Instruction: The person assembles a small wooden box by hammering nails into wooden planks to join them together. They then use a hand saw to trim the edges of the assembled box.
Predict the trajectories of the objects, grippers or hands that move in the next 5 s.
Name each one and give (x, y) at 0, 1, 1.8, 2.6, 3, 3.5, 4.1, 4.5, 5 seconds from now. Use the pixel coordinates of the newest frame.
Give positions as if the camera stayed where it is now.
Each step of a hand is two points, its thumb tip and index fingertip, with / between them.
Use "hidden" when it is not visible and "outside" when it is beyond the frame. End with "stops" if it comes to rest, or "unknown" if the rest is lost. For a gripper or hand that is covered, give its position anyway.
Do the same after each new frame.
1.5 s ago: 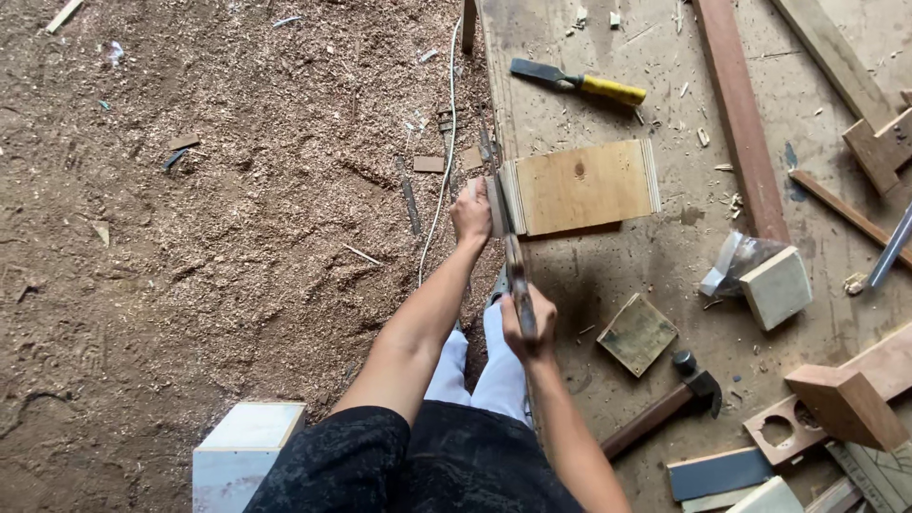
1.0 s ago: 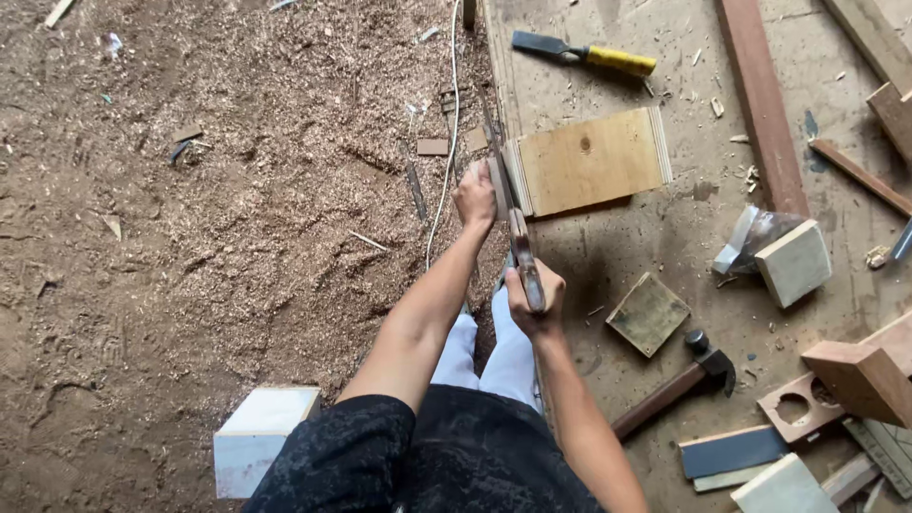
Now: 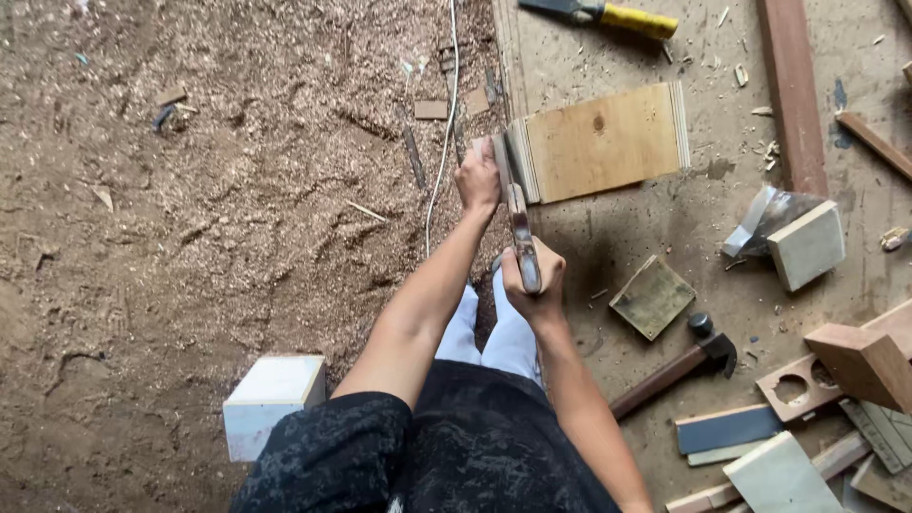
hand saw with wooden handle: (516, 200) (510, 206) (516, 211) (523, 249) (535, 301) (529, 285) (520, 195) (528, 231) (527, 231)
left hand: (485, 143)/(488, 167) (486, 146)/(488, 164) (479, 144)/(485, 169) (483, 140)/(489, 163) (484, 142)/(489, 158) (484, 140)/(489, 161) (483, 141)/(489, 140) (487, 133)/(491, 157) (484, 137)/(493, 153)
right hand: (510, 251)/(516, 262) (506, 256)/(509, 261) (510, 263)/(513, 270) (517, 303)/(522, 317) (530, 359)/(533, 364) (523, 344)/(526, 347) (516, 251)/(521, 261) (528, 301)/(534, 316) (519, 293)/(523, 299)

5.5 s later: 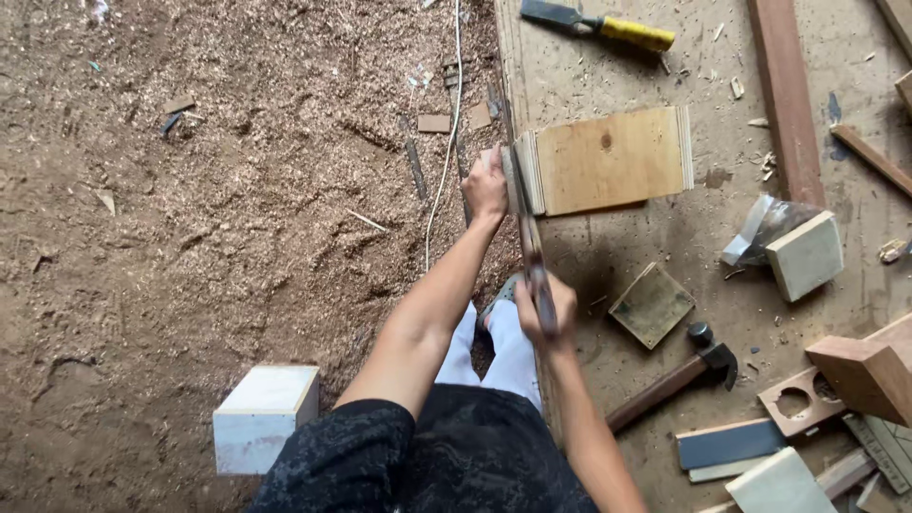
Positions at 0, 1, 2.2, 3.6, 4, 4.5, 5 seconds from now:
hand saw with wooden handle: (530, 231) (533, 222) (543, 258) (536, 220) (524, 193) (554, 284) (533, 220)
left hand: (493, 151)/(501, 158) (497, 148)/(501, 164) (493, 152)/(499, 171) (501, 161)/(501, 172) (499, 156)/(501, 167) (504, 155)/(506, 181) (500, 160)/(500, 166)
right hand: (521, 285)/(528, 294) (528, 276)/(533, 286) (538, 320)/(544, 333) (526, 270)/(535, 284) (517, 237)/(527, 246) (551, 346)/(552, 363) (527, 259)/(534, 274)

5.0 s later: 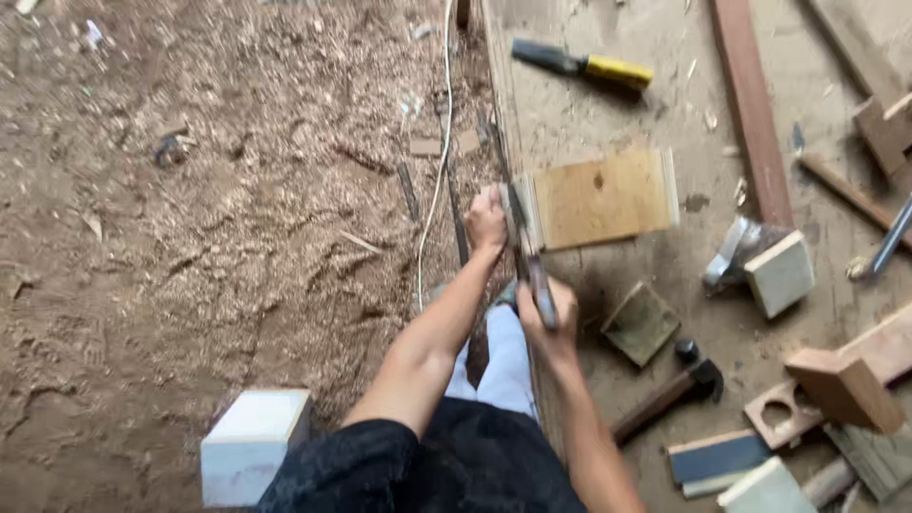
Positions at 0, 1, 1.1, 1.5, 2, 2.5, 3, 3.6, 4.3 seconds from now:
hand saw with wooden handle: (527, 245) (539, 321) (541, 324) (514, 220) (538, 279) (539, 308) (518, 225) (516, 229) (508, 220)
left hand: (493, 186)/(492, 192) (486, 180)/(489, 203) (485, 180)/(488, 197) (486, 178)/(491, 190) (491, 184)/(491, 202) (492, 189)/(495, 209) (489, 185)/(494, 208) (492, 197)/(492, 204) (498, 208)/(502, 225)
right hand: (522, 283)/(528, 298) (536, 379)/(536, 386) (539, 389)/(534, 392) (511, 260)/(515, 273) (535, 336)/(543, 357) (520, 386)/(541, 390) (514, 265)/(519, 276) (522, 272)/(531, 282) (501, 245)/(502, 258)

